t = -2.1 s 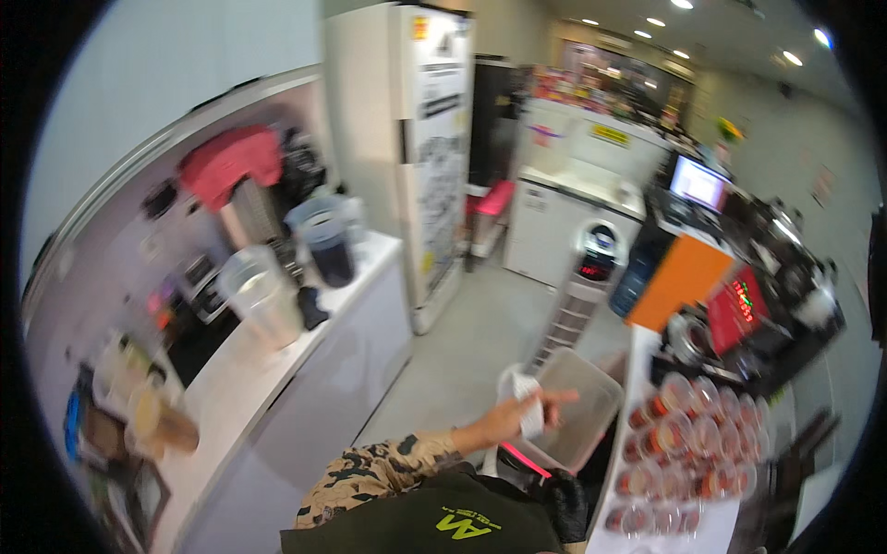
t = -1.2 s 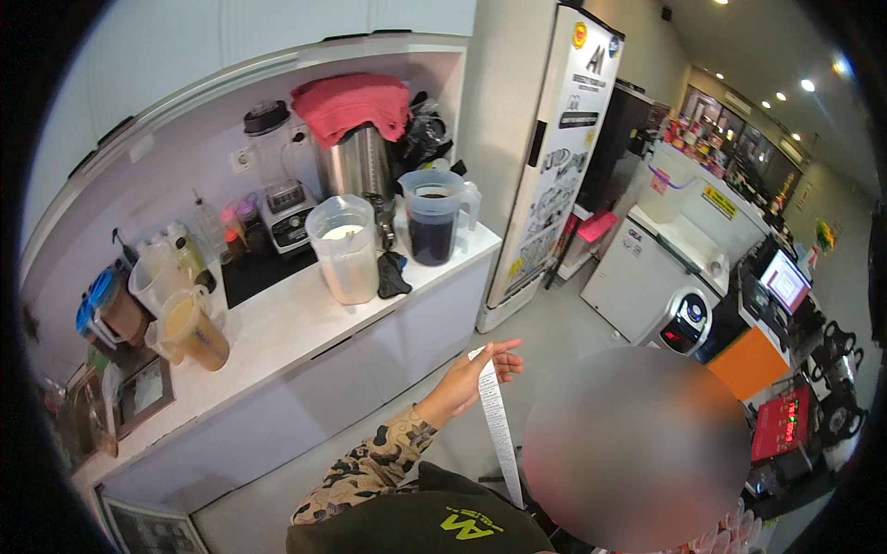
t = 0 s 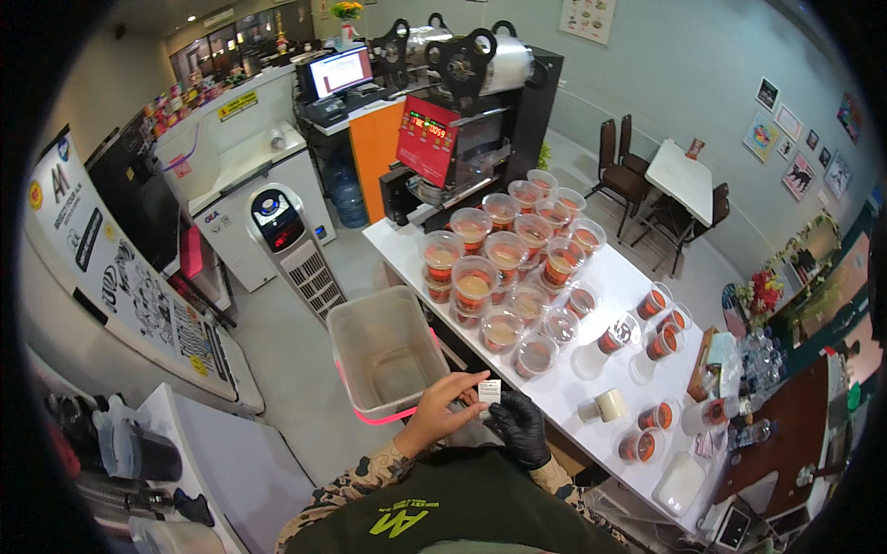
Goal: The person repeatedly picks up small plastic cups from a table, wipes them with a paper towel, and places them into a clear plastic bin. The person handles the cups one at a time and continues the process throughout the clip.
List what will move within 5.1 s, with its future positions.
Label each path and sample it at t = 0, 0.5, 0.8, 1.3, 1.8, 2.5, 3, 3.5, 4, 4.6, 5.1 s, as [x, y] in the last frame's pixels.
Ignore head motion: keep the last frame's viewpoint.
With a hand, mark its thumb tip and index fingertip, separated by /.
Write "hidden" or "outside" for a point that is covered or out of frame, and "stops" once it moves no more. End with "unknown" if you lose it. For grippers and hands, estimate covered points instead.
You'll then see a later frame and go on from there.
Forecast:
white label strip: [488, 393] [513, 411] [521, 414] [535, 419] [530, 422] [507, 421] [436, 385] [436, 386] [456, 376] [481, 374] [465, 370]
small white sticker: hidden hidden hidden hidden [563, 409] [538, 387] [467, 353] [472, 349] [518, 335] [552, 333] [568, 335]
left hand: [483, 405]/[486, 380] [504, 418]/[509, 402] [517, 423]/[519, 408] [522, 427]/[539, 418] [531, 426]/[516, 392] [507, 432]/[512, 414] [436, 389]/[431, 386] [434, 387]/[440, 369] [459, 375]/[463, 362] [486, 372]/[487, 363] [474, 338]/[461, 341]
right hand: [492, 411]/[494, 398] [510, 421]/[516, 410] [519, 423]/[526, 410] [542, 428]/[536, 421] [554, 446]/[563, 416] [514, 431]/[536, 399] [444, 394]/[467, 365] [445, 387]/[470, 360] [480, 373]/[514, 345] [503, 368]/[548, 339] [511, 368]/[566, 336]

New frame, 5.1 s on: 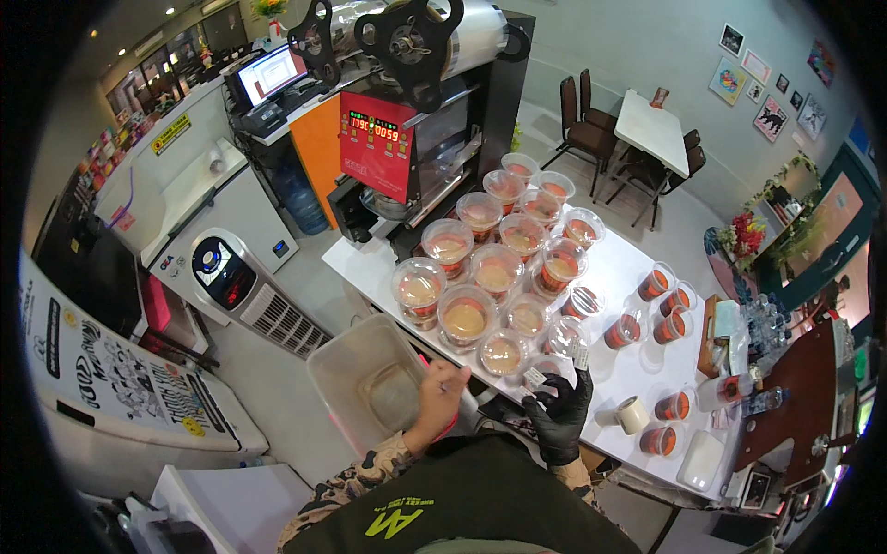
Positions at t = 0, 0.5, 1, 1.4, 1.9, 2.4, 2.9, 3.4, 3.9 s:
sealed drink cup with orange print: [466, 317] [469, 319] [458, 353] [477, 383] [459, 376] [525, 419] [598, 391] stops
small white sticker: [581, 357] [596, 359] [592, 356] [577, 350] [571, 347] [633, 369] [690, 436] [673, 402] [667, 389]
small white sticker: [534, 377] [549, 376] [544, 375] [532, 367] [525, 366] [581, 375] [643, 422] [620, 396] [614, 385]
left hand: [474, 373]/[459, 379] [479, 339]/[455, 313] [481, 378]/[469, 351] [480, 399]/[466, 365] [470, 391]/[450, 362] [517, 441]/[524, 402] [566, 425]/[561, 399] [469, 351]/[439, 328] [464, 354]/[447, 335]
right hand: [522, 404]/[578, 359] [543, 401]/[594, 364] [543, 398]/[588, 362] [535, 395]/[575, 358] [530, 392]/[566, 354] [587, 393]/[624, 372] [643, 444]/[678, 438] [633, 419]/[660, 405] [624, 413]/[651, 403]

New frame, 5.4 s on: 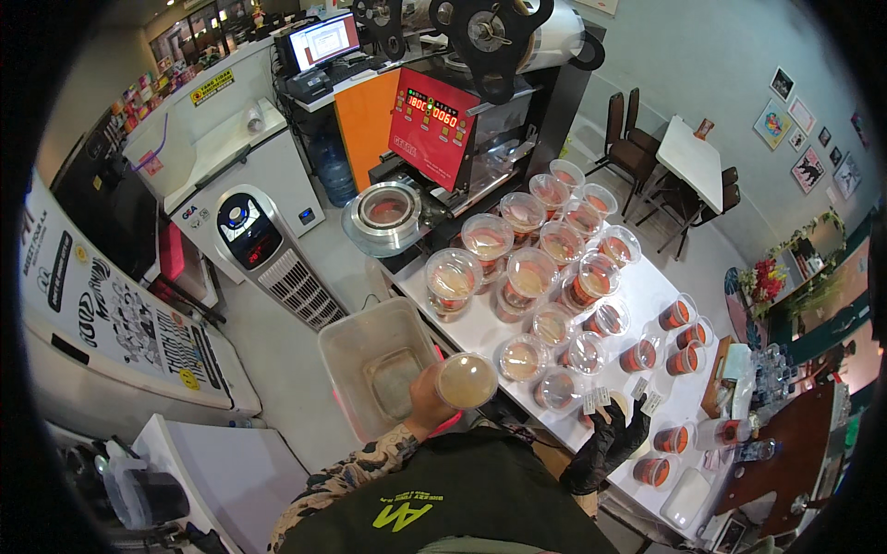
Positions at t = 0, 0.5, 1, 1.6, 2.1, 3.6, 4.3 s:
white label strip: hidden hidden hidden hidden hidden [431, 429] [449, 390]
sealed drink cup with orange print: [466, 381] [483, 389] [476, 390] [476, 384] [471, 386] [384, 397] [389, 410]
small white sticker: [651, 402] [603, 392] [590, 391] hidden hidden hidden hidden
small white sticker: [600, 396] [547, 391] [529, 393] hidden hidden hidden hidden
left hand: [473, 390]/[456, 366] [473, 391]/[477, 362] [472, 397]/[481, 363] [488, 384]/[480, 362] [491, 390]/[474, 369] [396, 398]/[391, 396] [524, 373]/[512, 347]
right hand: [596, 414]/[638, 404] [532, 429]/[596, 392] [512, 430]/[582, 384] [499, 423]/[530, 378] [482, 412]/[515, 371] [532, 436]/[574, 409] [529, 432]/[576, 403]

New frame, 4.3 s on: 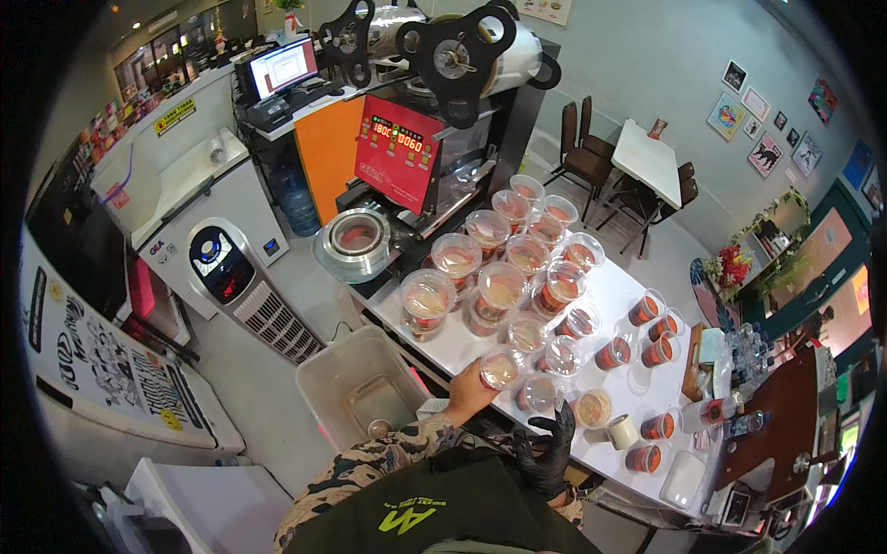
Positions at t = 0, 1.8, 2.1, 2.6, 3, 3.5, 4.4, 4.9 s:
white label strip: [432, 407] hidden hidden hidden [457, 440] [457, 439] [470, 437] [425, 425]
sealed drink cup with orange print: [500, 370] [466, 396] [471, 400] [472, 403] [466, 406] [472, 398] [475, 397] [406, 391]
left hand: [504, 383]/[489, 360] [479, 411]/[472, 383] [459, 398]/[480, 382] [464, 401]/[473, 372] [456, 408]/[474, 380] [477, 391]/[476, 374] [482, 391]/[473, 377] [395, 373]/[403, 376]
right hand: [518, 437]/[560, 403] [511, 436]/[527, 414] [500, 435]/[511, 421] [478, 443]/[526, 393] [483, 446]/[532, 396] [502, 430]/[527, 397] [483, 419]/[520, 388] [513, 414]/[549, 385]

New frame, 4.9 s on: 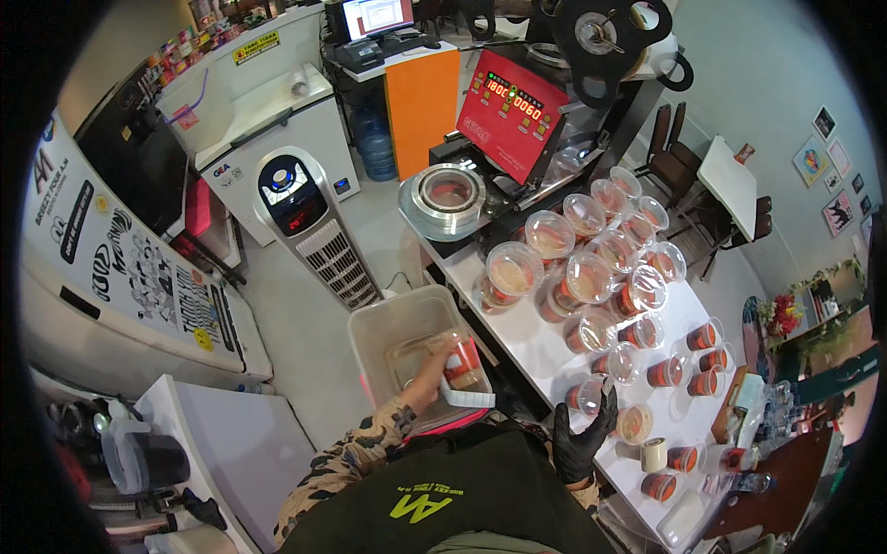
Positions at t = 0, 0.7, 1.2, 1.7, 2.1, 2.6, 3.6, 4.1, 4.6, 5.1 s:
sealed drink cup with orange print: [459, 360] [427, 360] hidden hidden hidden hidden [420, 394] stops
sealed drink cup with orange print: [511, 270] [511, 270] [511, 270] [510, 272] [507, 274] [508, 295] [540, 370] [535, 373] [521, 373] [535, 371]
left hand: [452, 339]/[458, 343] [432, 357]/[428, 367] [446, 311]/[436, 304] [521, 289]/[499, 267] [516, 288]/[496, 268] [519, 310]/[500, 288] [531, 374]/[525, 348] [527, 380]/[520, 349] [505, 368]/[529, 345] [529, 386]/[525, 341]
right hand: [562, 410]/[606, 390] [559, 438]/[601, 415] [551, 434]/[591, 409] [550, 421]/[593, 398] [553, 421]/[594, 400] unknown

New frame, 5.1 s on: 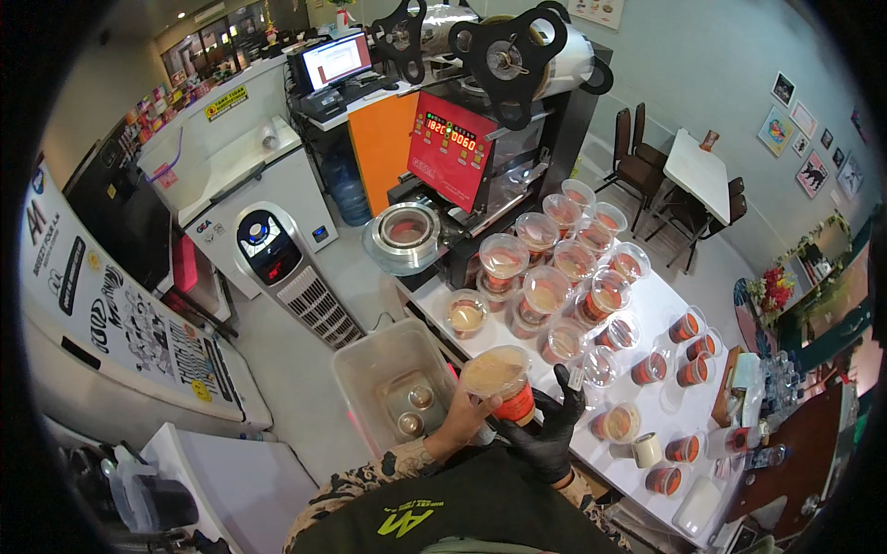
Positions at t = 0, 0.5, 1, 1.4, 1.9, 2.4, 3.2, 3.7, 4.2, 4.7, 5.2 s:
white label strip: hidden hidden hidden hidden hidden [444, 425] [454, 429] [459, 428] [459, 412] stops
sealed drink cup with orange print: [502, 384] [488, 387] [491, 383] [493, 385] [474, 387] [409, 387] [390, 392] stops
sealed drink cup with orange print: [466, 314] [466, 314] [466, 314] [466, 314] [466, 314] [466, 314] [466, 314] [466, 314] [465, 316] [472, 335] [455, 340]
small white sticker: [577, 377] [593, 366] [543, 390] [502, 406] [479, 403] [414, 387] hidden hidden hidden hidden hidden
left hand: [501, 399]/[495, 359] [478, 375]/[478, 352] [497, 377]/[472, 368] [500, 382]/[473, 370] [477, 380]/[452, 369] [406, 374]/[381, 374] [396, 383]/[400, 384] [393, 383]/[394, 386] [482, 335]/[456, 309] [480, 347]/[465, 330] [474, 358]/[459, 339]
right hand: [500, 425]/[567, 373] [527, 415]/[589, 367] [500, 409]/[527, 375] [490, 413]/[510, 397] [509, 409]/[539, 374] [514, 435]/[549, 391] [517, 444]/[552, 408] [512, 443]/[546, 406] [506, 437]/[538, 399] [516, 439]/[553, 400] [516, 436]/[554, 396]

